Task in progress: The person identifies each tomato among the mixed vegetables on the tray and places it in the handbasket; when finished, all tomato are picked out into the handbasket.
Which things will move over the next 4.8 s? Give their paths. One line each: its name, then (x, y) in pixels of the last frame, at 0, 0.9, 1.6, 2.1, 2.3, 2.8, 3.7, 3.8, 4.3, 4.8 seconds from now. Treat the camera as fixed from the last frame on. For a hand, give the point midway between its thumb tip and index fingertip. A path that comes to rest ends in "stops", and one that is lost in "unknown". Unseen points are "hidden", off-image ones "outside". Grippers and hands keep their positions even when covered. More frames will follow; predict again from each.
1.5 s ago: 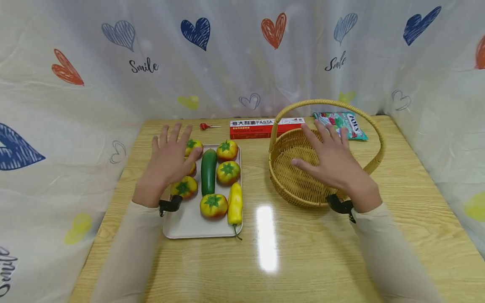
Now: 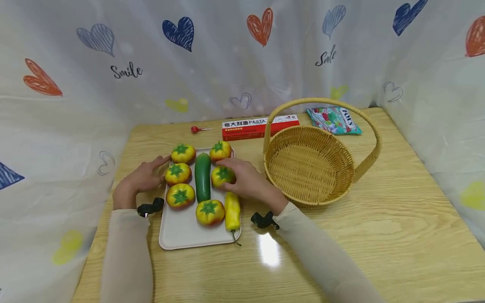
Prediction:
yellow-red tomato: (222, 177) (213, 182) (279, 159) (278, 164) (272, 161) stops
yellow-red tomato: (210, 212) (210, 212) (210, 212) (210, 212) (210, 212) (210, 212) (207, 213) (207, 214) (213, 209) (289, 174)
right hand: (217, 174) (215, 181) (282, 156) (285, 160) (284, 159) (243, 185) (208, 215) (206, 215) (214, 210) (289, 176)

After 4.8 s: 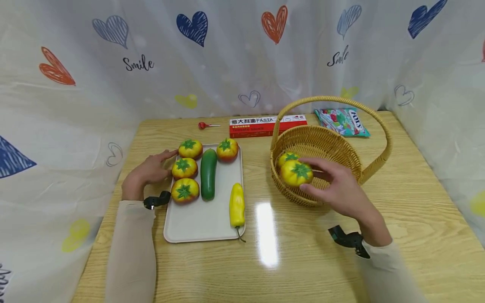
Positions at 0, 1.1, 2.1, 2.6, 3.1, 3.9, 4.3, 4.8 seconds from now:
yellow-red tomato: (296, 173) (291, 170) (279, 150) stops
yellow-red tomato: (227, 150) (227, 150) (225, 149) (228, 149) (244, 163) (297, 186) (282, 172) (271, 169)
right hand: (297, 175) (290, 168) (221, 147) (226, 147) (246, 162) (301, 185) (289, 173) (289, 167)

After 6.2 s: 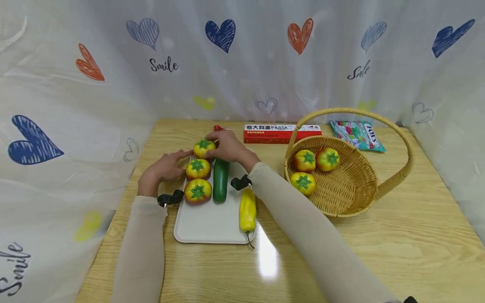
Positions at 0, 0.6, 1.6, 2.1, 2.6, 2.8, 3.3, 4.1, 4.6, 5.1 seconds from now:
yellow-red tomato: (204, 149) (244, 173) (315, 194) (310, 190) stops
yellow-red tomato: (198, 169) (198, 169) (198, 169) (198, 169) (198, 169) (198, 169) (198, 169) (197, 171) (196, 165) (238, 180)
right hand: (202, 146) (244, 171) (313, 193) (309, 188) (303, 178) (283, 177) (223, 170) (196, 169) (191, 166) (237, 179)

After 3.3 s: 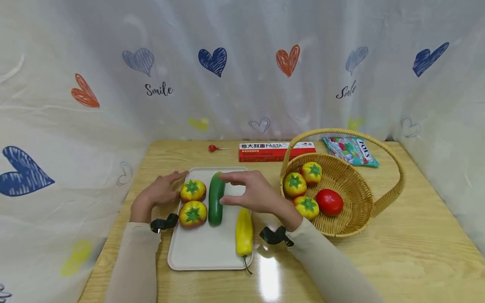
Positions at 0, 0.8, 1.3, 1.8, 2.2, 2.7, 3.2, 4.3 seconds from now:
yellow-red tomato: (192, 191) (192, 190) (191, 185) (233, 199) (310, 205) (325, 215) (311, 209) (312, 210)
right hand: (217, 189) (191, 188) (186, 185) (232, 198) (309, 205) (325, 213) (308, 207) (213, 215)

